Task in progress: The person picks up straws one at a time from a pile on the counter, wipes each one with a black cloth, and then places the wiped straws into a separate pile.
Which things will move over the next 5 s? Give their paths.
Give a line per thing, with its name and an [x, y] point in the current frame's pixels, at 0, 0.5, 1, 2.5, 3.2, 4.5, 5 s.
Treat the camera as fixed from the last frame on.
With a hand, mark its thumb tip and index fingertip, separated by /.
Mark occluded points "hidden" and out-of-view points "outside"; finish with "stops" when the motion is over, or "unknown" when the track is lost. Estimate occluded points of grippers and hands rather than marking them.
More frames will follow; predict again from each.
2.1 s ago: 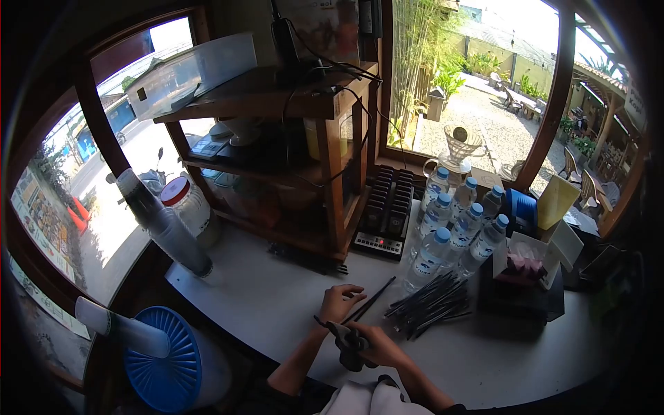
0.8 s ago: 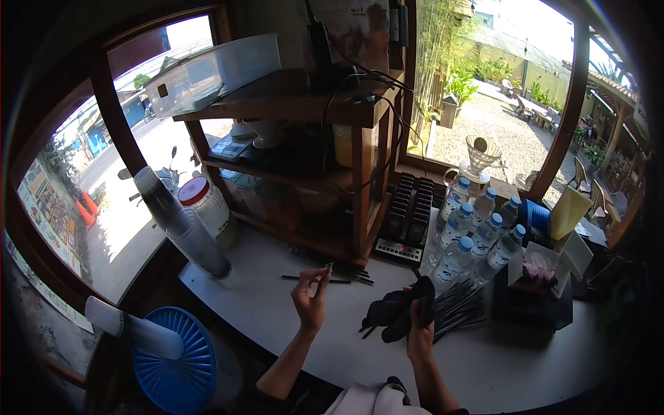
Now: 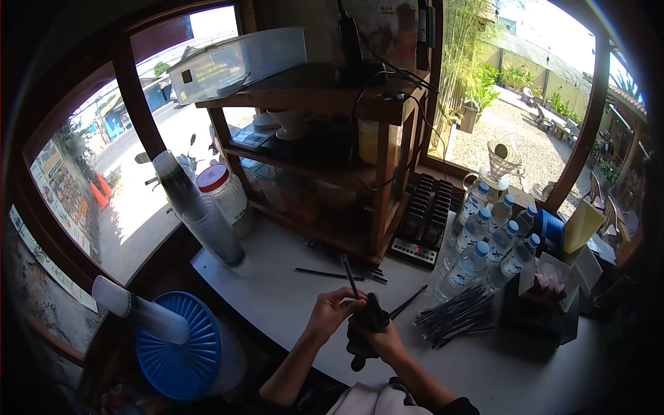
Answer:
black cloth: [366, 327] [393, 309] [364, 297] [356, 327] [426, 292] [374, 294] [420, 282]
black straw: [351, 279] [316, 268] [343, 335] [356, 273] [370, 278] [389, 304] [389, 304]
black straw: [328, 274] [328, 274] [328, 274] [328, 274] [328, 274] [348, 311] [324, 300]
left hand: [360, 298]/[362, 293] [318, 263]/[327, 267] [359, 314]/[362, 306] [352, 295]/[355, 291] [318, 285]/[318, 281] [358, 303]/[361, 300] [323, 299]/[328, 299]
right hand: [351, 324]/[354, 313] [393, 297]/[392, 294] [367, 290]/[363, 277] [342, 324]/[343, 310] [424, 295]/[424, 278] [381, 286]/[376, 273] [442, 265]/[426, 262]

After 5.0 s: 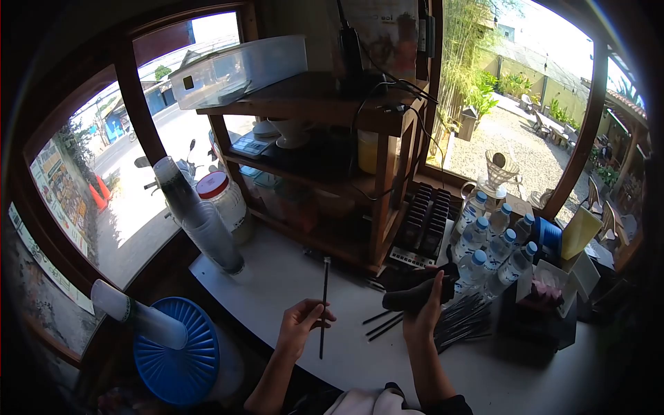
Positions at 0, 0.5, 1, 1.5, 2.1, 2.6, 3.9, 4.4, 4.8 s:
black cloth: [418, 290] [346, 330] [367, 312] [388, 320] [430, 313] [415, 311] [364, 322] [362, 331] [353, 305]
black straw: [324, 308] [318, 276] [301, 289] [339, 285] [405, 303] [389, 304] stops
black straw: hidden hidden hidden hidden hidden [356, 281] [348, 281] [310, 288] [334, 343]
left hand: [322, 307]/[327, 307] [325, 294]/[329, 291] [302, 288]/[304, 290] [327, 285]/[331, 285] [396, 306]/[394, 302] [355, 283]/[359, 278] [357, 302]/[361, 297] [298, 280]/[307, 282] [339, 298]/[349, 302]
right hand: [440, 274]/[424, 270] [331, 322]/[331, 320] [362, 305]/[362, 297] [375, 314]/[377, 303] [425, 299]/[425, 291] [409, 298]/[409, 290] [340, 327]/[350, 302] [345, 338]/[352, 324] [347, 315]/[351, 284]

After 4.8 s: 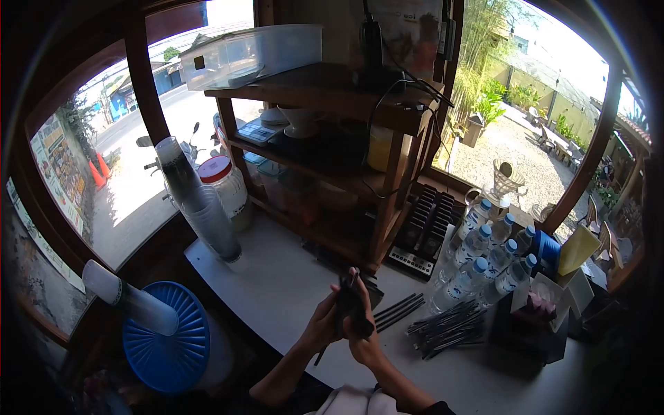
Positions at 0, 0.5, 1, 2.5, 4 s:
black cloth: [354, 304] [413, 293] [337, 325] [359, 347] [419, 293]
black straw: [329, 340] [336, 336] [317, 276] [380, 309] [380, 309]
black straw: hidden hidden hidden [351, 278] [334, 305]
left hand: [339, 295]/[348, 300] [348, 320]/[346, 335] [318, 277]/[324, 284] [353, 288]/[354, 280] [337, 308]/[340, 309]
right hand: [348, 313]/[353, 282] [441, 269]/[428, 265] [327, 320]/[329, 305] [345, 347]/[344, 338] [455, 287]/[442, 276]

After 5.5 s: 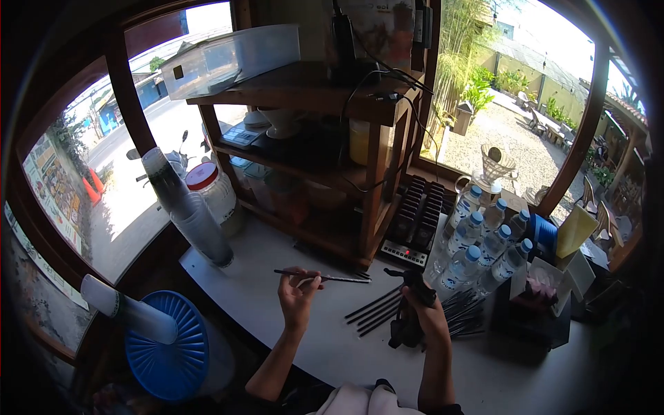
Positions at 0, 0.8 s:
black straw: [322, 277] [354, 298]
left hand: [317, 277]/[309, 275] [345, 302]/[338, 299]
right hand: [404, 289]/[405, 287] [392, 292]/[389, 289]

